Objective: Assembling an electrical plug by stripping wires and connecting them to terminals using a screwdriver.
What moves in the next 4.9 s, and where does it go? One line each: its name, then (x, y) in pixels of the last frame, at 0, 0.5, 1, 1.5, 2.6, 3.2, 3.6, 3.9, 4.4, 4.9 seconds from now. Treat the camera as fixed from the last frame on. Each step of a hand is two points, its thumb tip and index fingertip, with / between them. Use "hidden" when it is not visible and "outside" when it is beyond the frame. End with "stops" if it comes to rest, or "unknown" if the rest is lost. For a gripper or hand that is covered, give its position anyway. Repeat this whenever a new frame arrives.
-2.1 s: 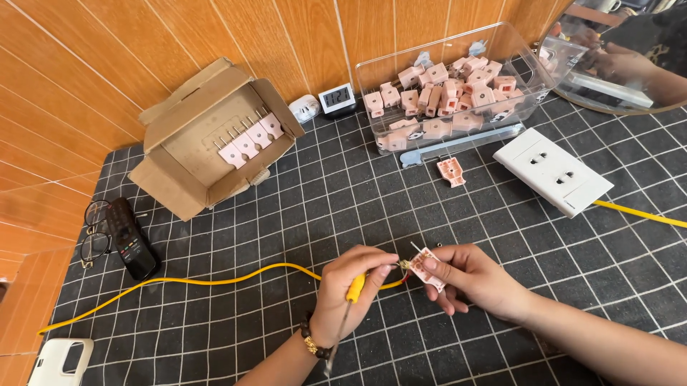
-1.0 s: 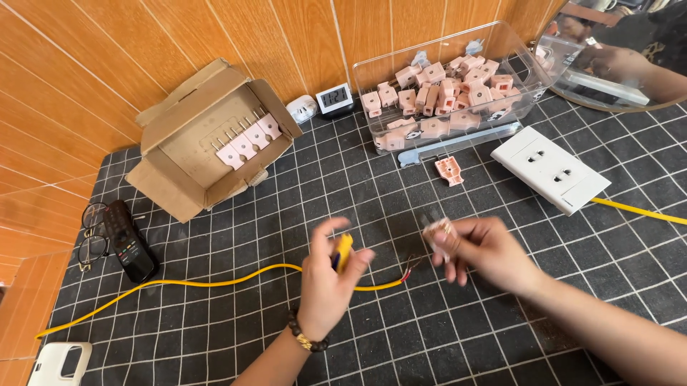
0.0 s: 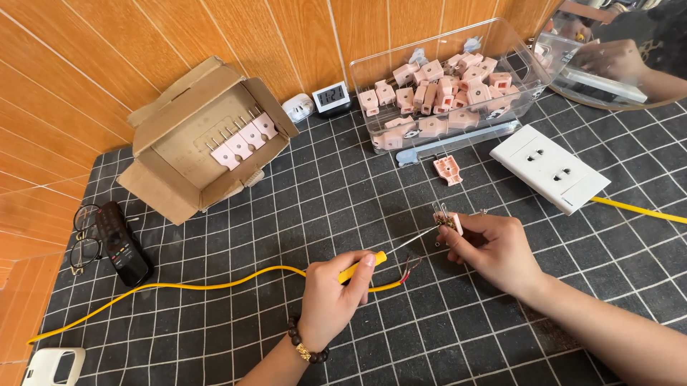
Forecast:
pink plug body with metal prongs: (450, 223) (446, 224) (445, 223) (468, 177) (430, 243) (436, 240) (428, 251) (435, 242) (423, 246) (418, 264)
pink plug cover half: (448, 169) (448, 169) (448, 169) (447, 169) (408, 244) (399, 272) (404, 273) (403, 262) (411, 271) (413, 268)
yellow and blue screwdriver: (378, 258) (381, 256) (381, 258) (403, 295) (328, 263) (356, 252) stops
left hand: (371, 262)/(379, 261) (378, 269)/(389, 258) (377, 267)/(379, 251) (410, 304)/(399, 291) (394, 272)/(391, 254) (413, 292)/(402, 269) (414, 294)/(397, 257) (407, 283)/(397, 243) (415, 289)/(402, 252) (414, 287)/(409, 252)
right hand: (444, 234)/(441, 237) (440, 236)/(438, 231) (441, 236)/(440, 236) (469, 191)/(460, 167) (428, 252)/(430, 255) (431, 240)/(416, 254) (431, 251)/(409, 257) (436, 241)/(411, 247) (427, 255)/(407, 246) (430, 256)/(399, 253)

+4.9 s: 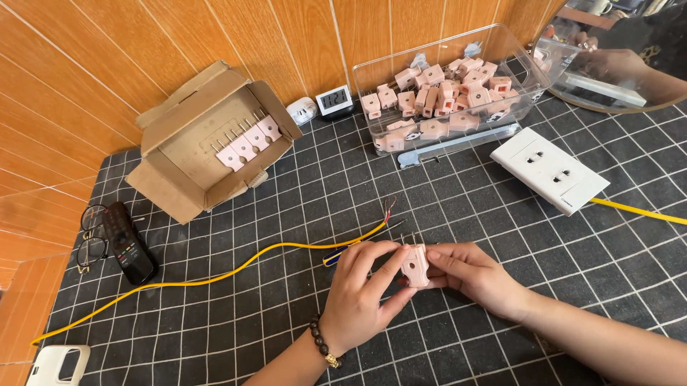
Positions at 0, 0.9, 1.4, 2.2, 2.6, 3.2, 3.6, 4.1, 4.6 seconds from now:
pink plug body with metal prongs: (419, 262) (429, 191) (422, 282) (432, 248) (419, 256) (411, 268) (412, 268) (400, 261) (394, 258)
pink plug cover half: (413, 266) (427, 190) (420, 283) (432, 250) (415, 259) (407, 271) (408, 271) (398, 263) (392, 260)
small dark screw: (437, 160) hidden hidden hidden (405, 269) hidden hidden hidden hidden
left hand: (415, 284)/(410, 249) (389, 267)/(392, 250) (384, 262)/(391, 247) (407, 282)/(406, 282) (402, 276)/(404, 263) (409, 285)/(405, 254) (409, 286)/(406, 258) (398, 273)/(393, 251) (392, 265)/(390, 255)
right hand: (430, 255)/(400, 252) (430, 201)/(424, 167) (427, 294)/(406, 257) (427, 256)/(417, 255) (422, 276)/(406, 254) (413, 292)/(398, 265) (414, 293)/(399, 265) (416, 296)/(409, 256) (435, 261)/(423, 243)

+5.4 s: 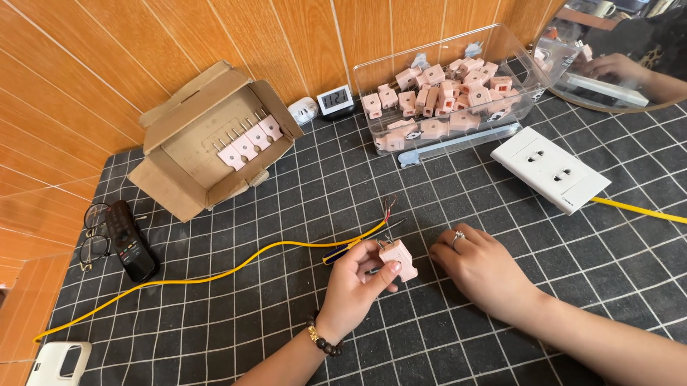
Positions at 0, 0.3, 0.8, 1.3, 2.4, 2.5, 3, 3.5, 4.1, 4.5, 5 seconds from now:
pink plug body with metal prongs: (398, 258) (415, 279) (408, 271) (443, 220) stops
pink plug cover half: (396, 261) (413, 281) (406, 273) (442, 222) (442, 219) (442, 219) (438, 223) stops
yellow and blue screwdriver: (349, 247) (349, 247) (349, 247) (350, 249) (381, 259) stops
left hand: (398, 267)/(395, 255) (414, 289)/(409, 267) (407, 281)/(402, 259) (359, 265)/(368, 237) (377, 272)/(377, 253) (377, 272)/(377, 253) (383, 275)/(377, 243) (379, 271)/(372, 236) (366, 262)/(371, 243) (376, 267)/(376, 251) (379, 270)/(382, 255)
right hand: (441, 255)/(437, 254) (416, 277)/(411, 282) (424, 264)/(405, 270) (447, 237)/(441, 225) (446, 233)/(445, 223) (446, 234)/(444, 223) (442, 240)/(447, 226) stops

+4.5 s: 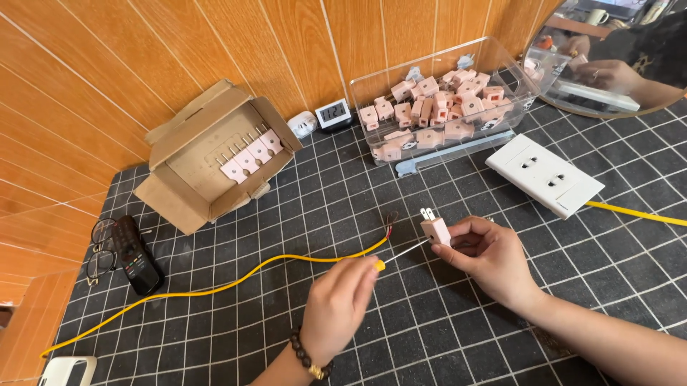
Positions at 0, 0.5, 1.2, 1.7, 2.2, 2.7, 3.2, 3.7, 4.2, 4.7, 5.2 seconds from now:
pink plug body with metal prongs: (437, 232) (441, 228) (445, 222) (447, 221) (449, 223) (444, 228) (448, 226) (441, 238) (439, 235) (438, 240) (436, 242)
pink plug cover half: (433, 234) (436, 230) (444, 224) (446, 224) (446, 226) (440, 231) (444, 229) (437, 241) (436, 237) (434, 244) (432, 246)
yellow and blue screwdriver: (379, 265) (378, 265) (372, 266) (387, 281) (387, 281) (383, 276) (386, 279) (387, 281) (389, 281) (392, 282) (395, 280)
small dark screw: (430, 238) (435, 236) (444, 227) (446, 227) (444, 230) hidden hidden hidden hidden hidden hidden
left hand: (375, 274)/(375, 259) (378, 277)/(381, 263) (373, 270)/(384, 257) (385, 288)/(403, 283) (379, 278)/(408, 292) (379, 277)/(398, 290) (395, 287)/(397, 286) (388, 284)/(404, 298) (397, 287)/(396, 275) (389, 283)/(411, 293) (397, 292)/(399, 282)
right hand: (437, 251)/(442, 238) (441, 248)/(445, 235) (447, 241)/(447, 227) (448, 242)/(446, 225) (446, 246)/(453, 231) (443, 248)/(447, 234) (446, 247)/(451, 233) (440, 257)/(445, 243) (440, 252)/(445, 241) (436, 265)/(433, 237) (434, 262)/(434, 246)

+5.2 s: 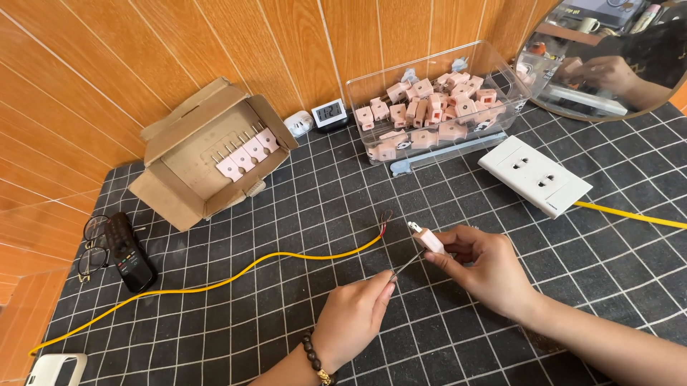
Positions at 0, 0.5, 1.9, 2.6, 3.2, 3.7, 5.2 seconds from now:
pink plug body with metal prongs: (430, 240) (441, 218) (403, 281) (405, 284) (409, 286) (410, 294) (401, 284)
pink plug cover half: (427, 243) (438, 221) (400, 281) (405, 280) (409, 286) (407, 295) (398, 281)
yellow and blue screwdriver: (391, 277) (380, 269) (375, 280) stops
left hand: (392, 289)/(394, 279) (384, 276)/(386, 262) (403, 291)/(396, 265) (408, 303)/(389, 270) (402, 298)/(402, 279) (409, 298)/(404, 275) (391, 290)/(384, 280)
right hand: (429, 260)/(429, 244) (442, 231)/(439, 217) (423, 285)/(419, 282) (422, 278)/(423, 288) (421, 275)/(415, 284) (425, 310)/(426, 304) (423, 274)/(406, 277)

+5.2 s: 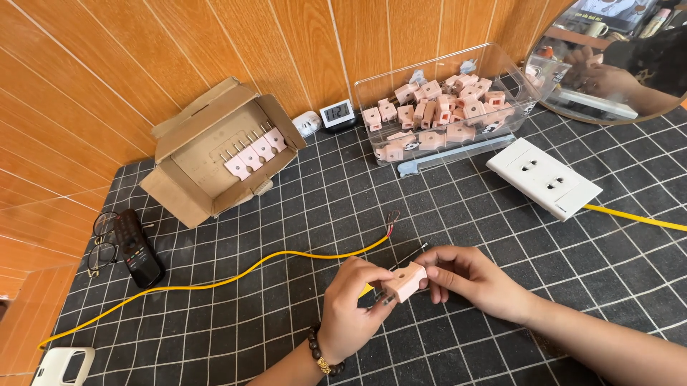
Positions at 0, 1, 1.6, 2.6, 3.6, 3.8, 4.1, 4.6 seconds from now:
pink plug body with metal prongs: (406, 282) (382, 283) (398, 286) (414, 283) (417, 285) (418, 290) (418, 283) (419, 309)
pink plug cover half: (404, 279) (380, 284) (398, 287) (412, 285) (416, 287) (417, 292) (417, 285) (416, 311)
left hand: (396, 287)/(390, 277) (389, 288)/(373, 281) (410, 301)/(396, 285) (404, 295)/(403, 271) (401, 299)/(398, 270) (399, 302)/(401, 281) (405, 300)/(397, 267) (418, 322)/(417, 295)
right hand: (428, 272)/(411, 276) (420, 308)/(411, 306) (416, 313)/(406, 278) (428, 291)/(435, 284) (436, 286)/(425, 293) (438, 285)/(442, 316) (438, 270)/(442, 306) (424, 293)/(417, 309)

